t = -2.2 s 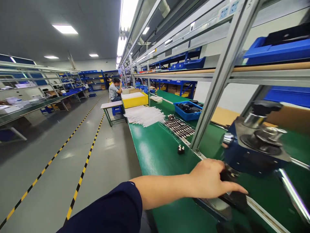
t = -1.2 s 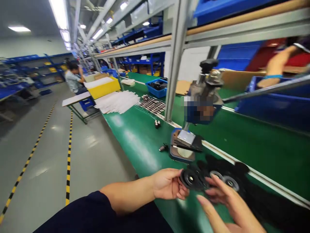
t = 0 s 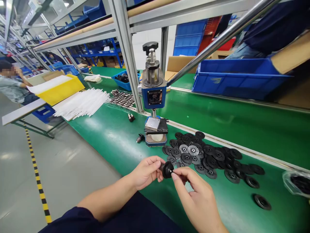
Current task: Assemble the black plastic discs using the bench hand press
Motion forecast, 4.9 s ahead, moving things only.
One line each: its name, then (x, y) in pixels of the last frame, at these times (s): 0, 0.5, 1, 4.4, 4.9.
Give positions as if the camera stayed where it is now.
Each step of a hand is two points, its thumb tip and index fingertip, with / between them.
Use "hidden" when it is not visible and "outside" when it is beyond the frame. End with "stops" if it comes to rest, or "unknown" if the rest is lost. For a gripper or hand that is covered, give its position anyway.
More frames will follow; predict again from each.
small motor with black disc assembly: (167, 170) (173, 170) (184, 181) (169, 166) (169, 166)
left hand: (161, 161)/(165, 165) (168, 167)/(169, 170) (183, 187)/(177, 179) (166, 164)/(175, 171) (166, 169)/(174, 167)
right hand: (175, 176)/(174, 176) (184, 174)/(182, 168) (184, 188)/(187, 165) unknown

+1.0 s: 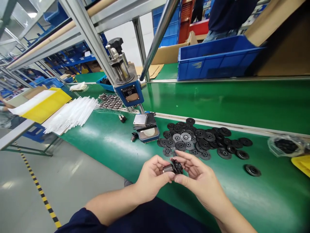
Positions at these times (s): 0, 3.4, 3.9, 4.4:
small motor with black disc assembly: (174, 168) (160, 158) (160, 157) (165, 163)
left hand: (174, 174)/(169, 168) (156, 156)/(166, 160) (157, 160)/(165, 158) (164, 168)/(168, 165)

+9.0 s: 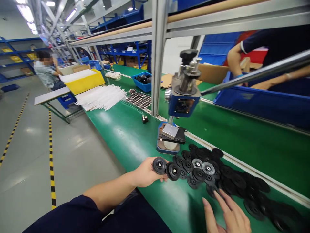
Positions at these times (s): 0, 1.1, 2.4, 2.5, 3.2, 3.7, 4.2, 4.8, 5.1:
small motor with black disc assembly: (159, 165) (177, 193) (179, 172) (183, 169) (203, 175) (209, 175) (206, 173) (212, 174) (205, 173)
small motor with black disc assembly: (173, 171) (188, 209) (190, 179) (196, 174) (217, 182) (222, 182) (217, 180) (231, 180) (223, 185)
left hand: (172, 177)/(171, 172) (186, 211)/(185, 212) (189, 181)/(193, 184) (195, 180)/(198, 179) (214, 184)/(218, 183) (215, 186)/(218, 183) (213, 183)/(214, 182) (222, 188)/(225, 182) (222, 189)/(224, 188)
right hand: (207, 202)/(212, 192) (200, 213)/(191, 210) (218, 208)/(223, 199) (217, 207)/(222, 197) (222, 215)/(223, 208) (223, 216)/(224, 209) (222, 217)/(227, 216) (223, 210)/(226, 202) (222, 209)/(226, 202)

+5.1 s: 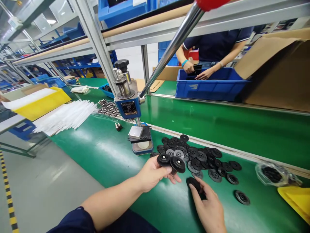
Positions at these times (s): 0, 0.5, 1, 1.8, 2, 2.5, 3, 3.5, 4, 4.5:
small motor with black disc assembly: (164, 160) (159, 161) (160, 166) (167, 200) (167, 200) (162, 193) (167, 203) (168, 211) (168, 217) (170, 231)
small motor with black disc assembly: (177, 165) (173, 163) (175, 167) (185, 202) (186, 201) (183, 201) (190, 203) (193, 203) (191, 205) (190, 207)
left hand: (175, 169)/(179, 168) (173, 167)/(164, 163) (175, 173)/(166, 168) (177, 207)/(170, 199) (179, 207)/(170, 197) (179, 209)/(168, 193) (185, 216)/(172, 200) (189, 218)/(175, 207) (184, 216)/(175, 212) (181, 218)/(178, 223)
right hand: (192, 186)/(195, 178) (190, 186)/(194, 178) (192, 187)/(200, 176) (182, 212)/(192, 187) (183, 212)/(192, 188) (181, 213)/(188, 190) (192, 214)/(195, 184) (198, 216)/(198, 185) (195, 220)/(196, 190) (191, 219)/(190, 193)

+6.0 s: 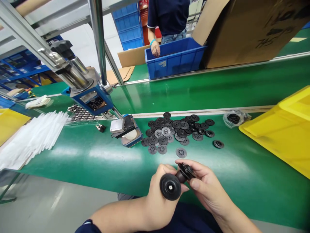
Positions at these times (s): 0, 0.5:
small motor with black disc assembly: (170, 186) (176, 200)
left hand: (185, 187)/(174, 180) (179, 191)/(182, 181)

